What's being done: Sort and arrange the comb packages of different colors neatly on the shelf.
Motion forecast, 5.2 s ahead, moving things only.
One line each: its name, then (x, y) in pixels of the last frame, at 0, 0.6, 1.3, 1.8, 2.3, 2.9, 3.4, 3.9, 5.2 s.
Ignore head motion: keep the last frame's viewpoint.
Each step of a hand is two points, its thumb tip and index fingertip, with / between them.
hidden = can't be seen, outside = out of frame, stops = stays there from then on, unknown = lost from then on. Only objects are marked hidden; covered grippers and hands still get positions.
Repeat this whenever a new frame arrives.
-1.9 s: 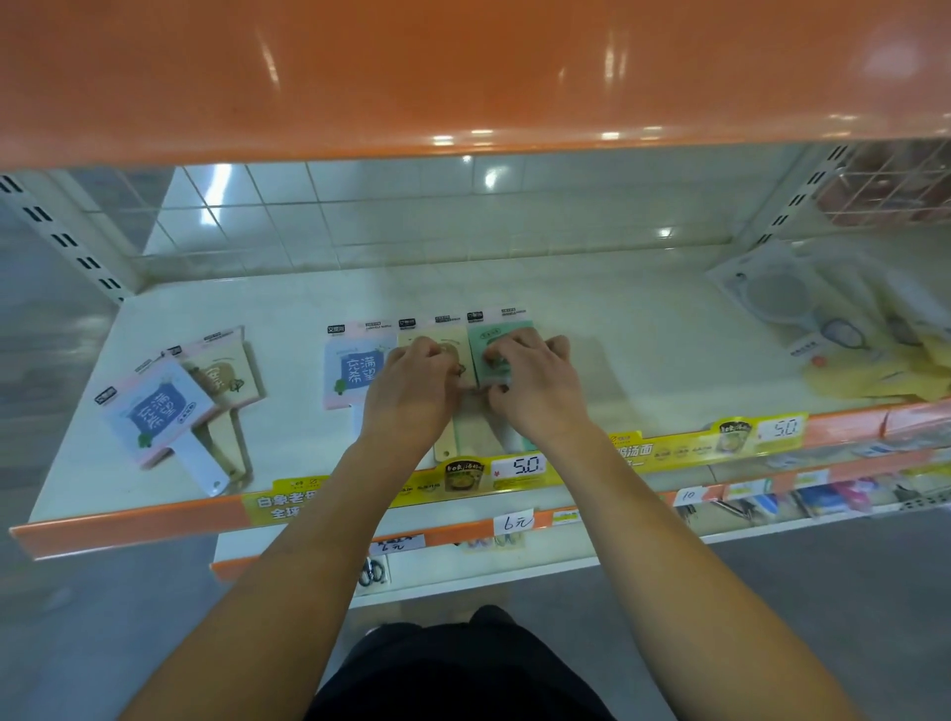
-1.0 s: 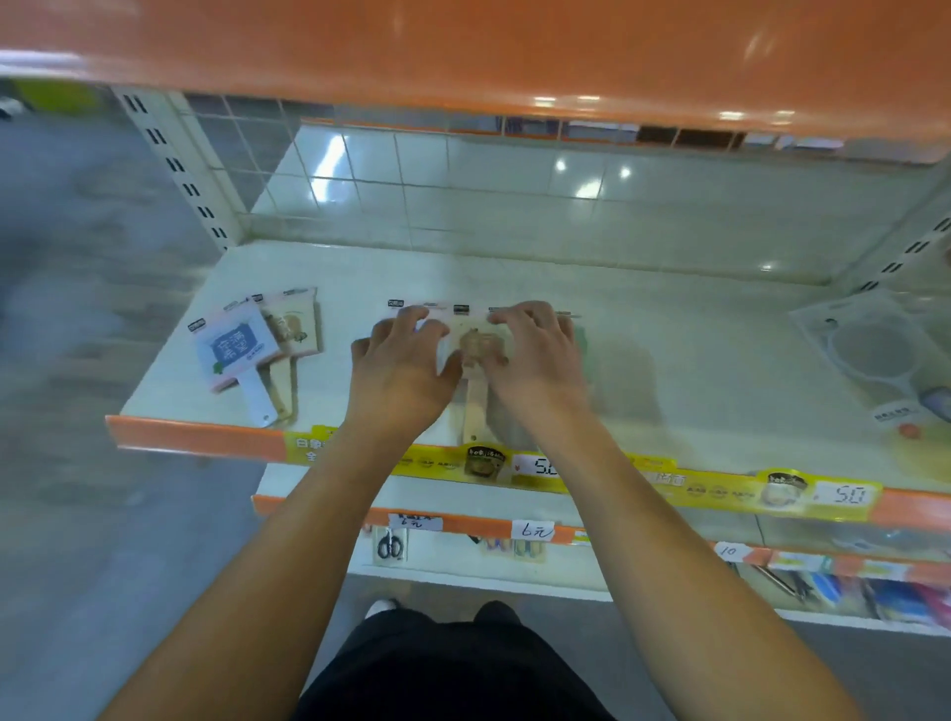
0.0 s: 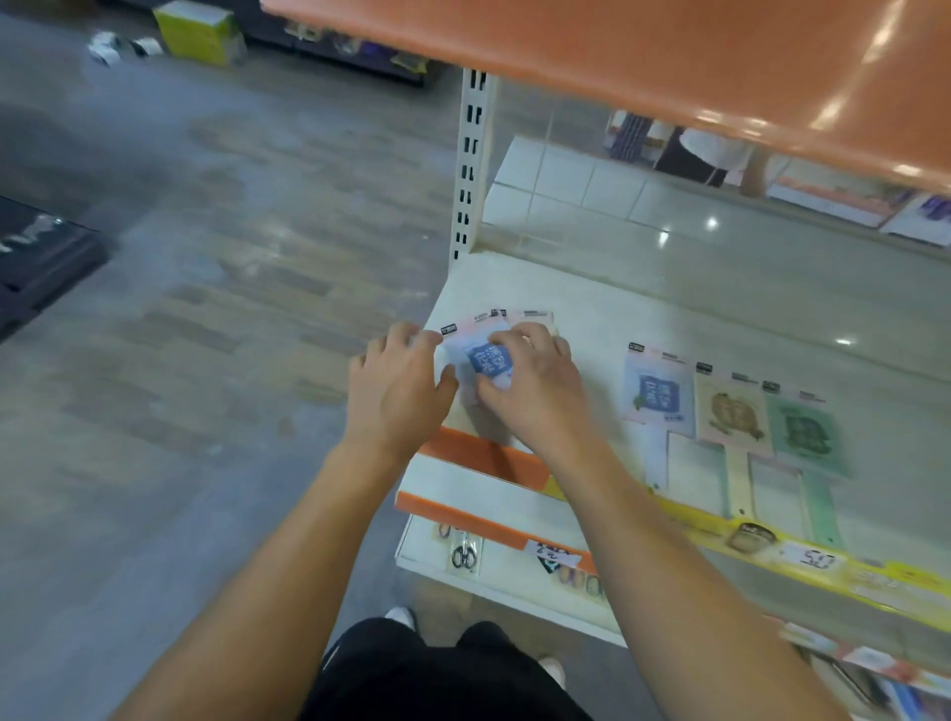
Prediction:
blue square paddle-shaped package: (487, 360) (476, 357) (522, 348) (590, 335) (663, 364) (645, 387) (668, 402) stops
yellow square paddle-shaped package: (539, 323) (539, 323) (591, 331) (598, 372) stops
left hand: (445, 368)/(432, 343) (441, 376)/(432, 348) (481, 357)/(478, 331) (517, 347)/(522, 321) (584, 368)/(578, 342) (586, 377)/(584, 353) (665, 410)/(656, 380) (677, 431)/(675, 402) (686, 403)/(684, 371)
right hand: (481, 376)/(494, 340) (471, 399)/(467, 354) (506, 376)/(522, 338) (567, 362)/(588, 326) (640, 377)/(665, 359) (625, 399)/(647, 383) (725, 433)/(739, 411) (732, 445)/(753, 411) (732, 412)/(757, 376)

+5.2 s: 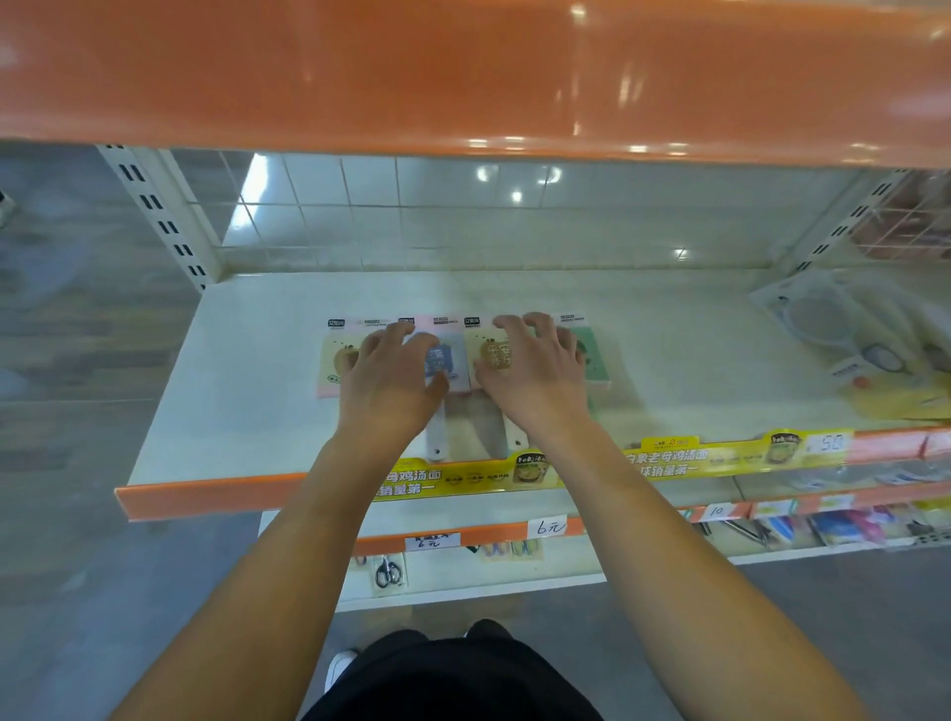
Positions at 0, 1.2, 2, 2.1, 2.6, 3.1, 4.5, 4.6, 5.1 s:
yellow square paddle-shaped package: (340, 364) (292, 366) (311, 339) (339, 332) (501, 335) (500, 342) (505, 359) stops
left hand: (438, 366)/(433, 335) (230, 383)/(225, 361) (249, 363)/(249, 345) (281, 361)/(280, 341) (442, 364)/(437, 345) (453, 384)/(438, 360) (477, 379)/(476, 367) stops
right hand: (479, 359)/(497, 318) (281, 400)/(306, 369) (293, 369)/(325, 343) (325, 363)/(355, 340) (485, 359)/(500, 339) (489, 369)/(501, 346) (539, 384)/(535, 360) stops

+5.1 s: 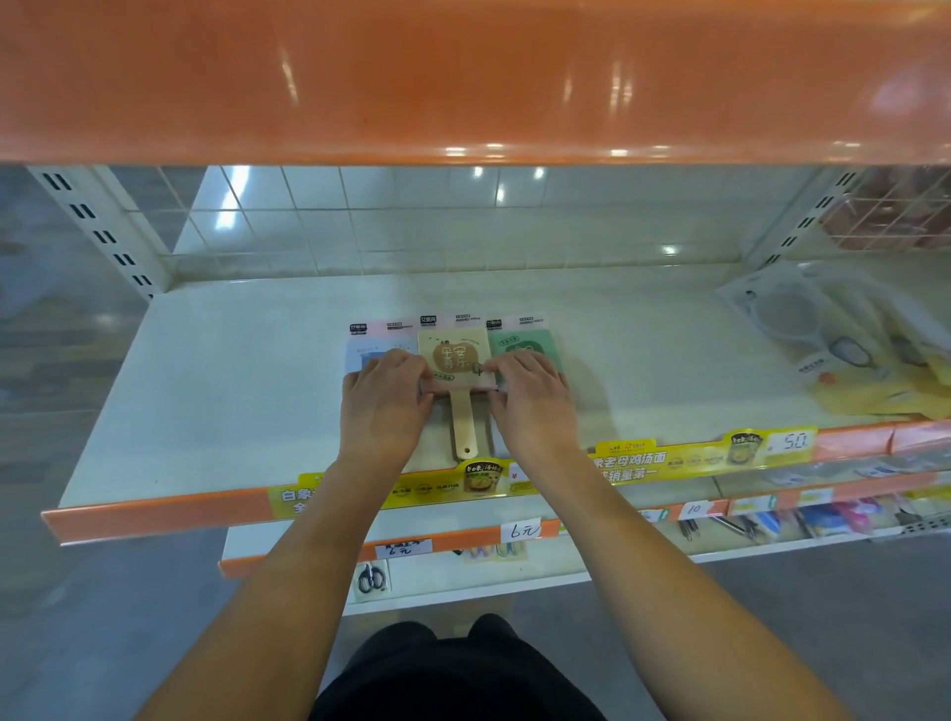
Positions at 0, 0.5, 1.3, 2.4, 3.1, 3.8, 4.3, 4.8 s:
left hand: (426, 386)/(425, 373) (424, 348)/(418, 330) (433, 328)/(430, 311) (434, 403)/(437, 382) (431, 393)/(435, 371) (427, 388)/(434, 377) (413, 404)/(416, 377) (421, 396)/(422, 389)
right hand: (497, 395)/(489, 368) (478, 342)/(476, 328) (460, 347)/(458, 307) (487, 397)/(476, 372) (504, 393)/(506, 353) (506, 388)/(509, 361) (488, 396)/(480, 363) (484, 389)/(477, 368)

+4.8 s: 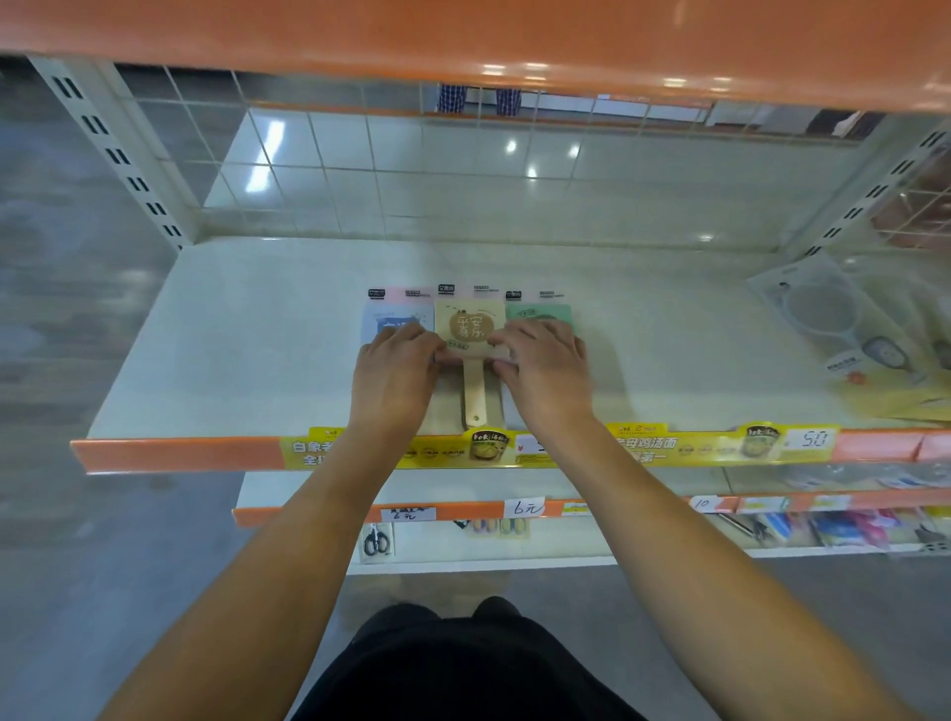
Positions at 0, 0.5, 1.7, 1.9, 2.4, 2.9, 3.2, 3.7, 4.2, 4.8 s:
bagged yellow round hand mirror: hidden hidden outside outside outside outside outside (941, 328) outside (853, 326)
left hand: (434, 362)/(435, 355) (417, 367)/(438, 337) (844, 439)/(826, 402) (846, 425)/(823, 394) (839, 395)/(826, 363) (931, 382)/(919, 359) outside outside/(938, 328) (947, 343)/(920, 318) (826, 358)/(800, 335)
right hand: (498, 361)/(492, 339) (500, 360)/(496, 327) (858, 466)/(873, 427) (872, 449)/(884, 412) (861, 416)/(876, 382) outside outside (943, 347)/outside outside (873, 325)/(862, 297)

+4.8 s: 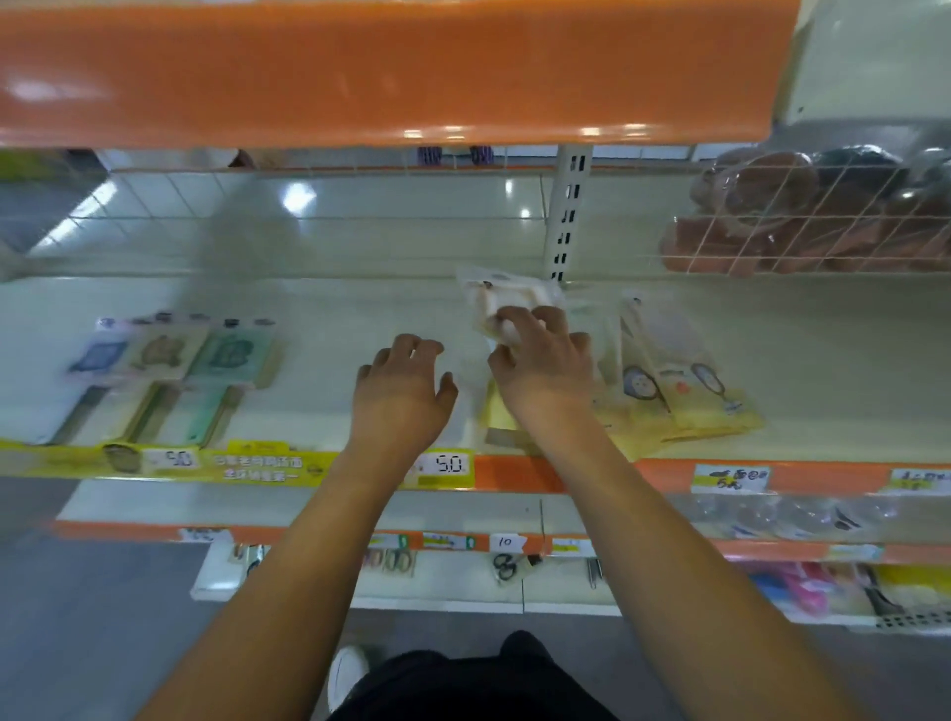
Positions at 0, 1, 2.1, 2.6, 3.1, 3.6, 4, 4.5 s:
bagged yellow round hand mirror: (520, 349) (331, 360) (336, 365) (321, 370) stops
left hand: (443, 379)/(432, 356) (247, 382)/(249, 358) (238, 363)/(242, 343) (227, 367)/(233, 347) (243, 358)/(253, 335) (353, 393)/(367, 362) (434, 384)/(439, 356) (461, 371)/(456, 345)
right hand: (501, 347)/(499, 319) (295, 360)/(306, 335) (289, 368)/(317, 343) (274, 382)/(299, 364) (286, 373)/(316, 339) (384, 398)/(420, 365) (467, 380)/(497, 345) (497, 375)/(521, 329)

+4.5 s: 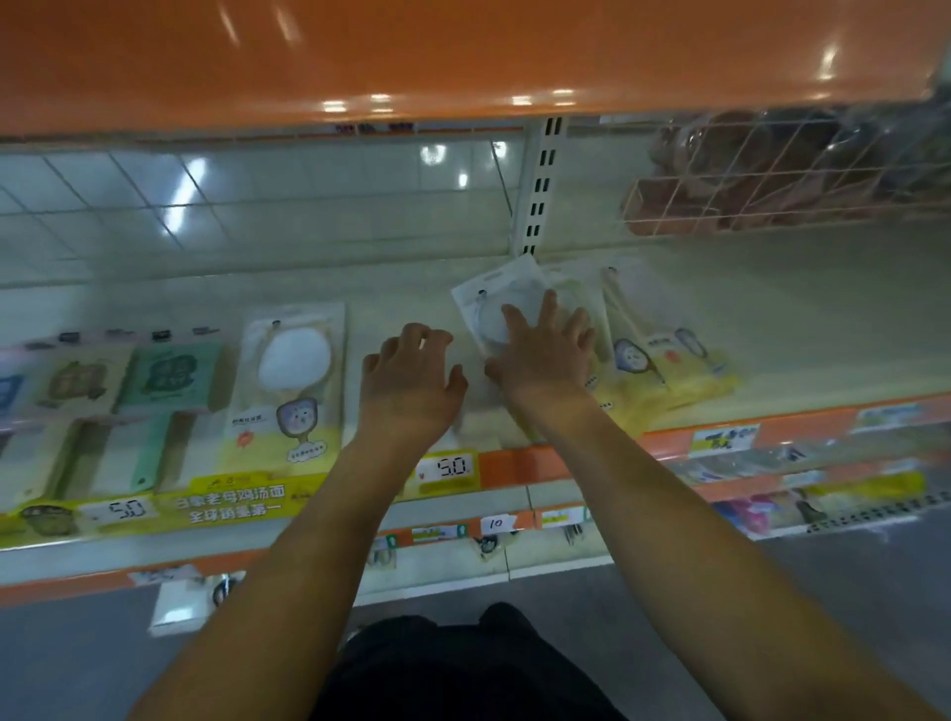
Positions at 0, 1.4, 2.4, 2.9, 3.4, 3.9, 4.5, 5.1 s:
bagged pale blue round hand mirror: (523, 334) (418, 340) (388, 368) (390, 368) (389, 372) (382, 367) stops
bagged green round hand mirror: (594, 334) (594, 334) (594, 334) (594, 334) (594, 334) (594, 334) (594, 334) (553, 339)
left hand: (455, 364)/(444, 336) (364, 378)/(350, 350) (298, 371)/(295, 346) (303, 386)/(301, 358) (307, 384)/(305, 357) (325, 379)/(328, 350) (429, 396)/(436, 368) (494, 368)/(486, 342)
right hand: (488, 363)/(508, 311) (401, 335)/(411, 322) (356, 361)/(380, 338) (363, 376)/(374, 347) (354, 383)/(370, 355) (365, 385)/(392, 346) (461, 405)/(495, 367) (497, 369)/(531, 324)

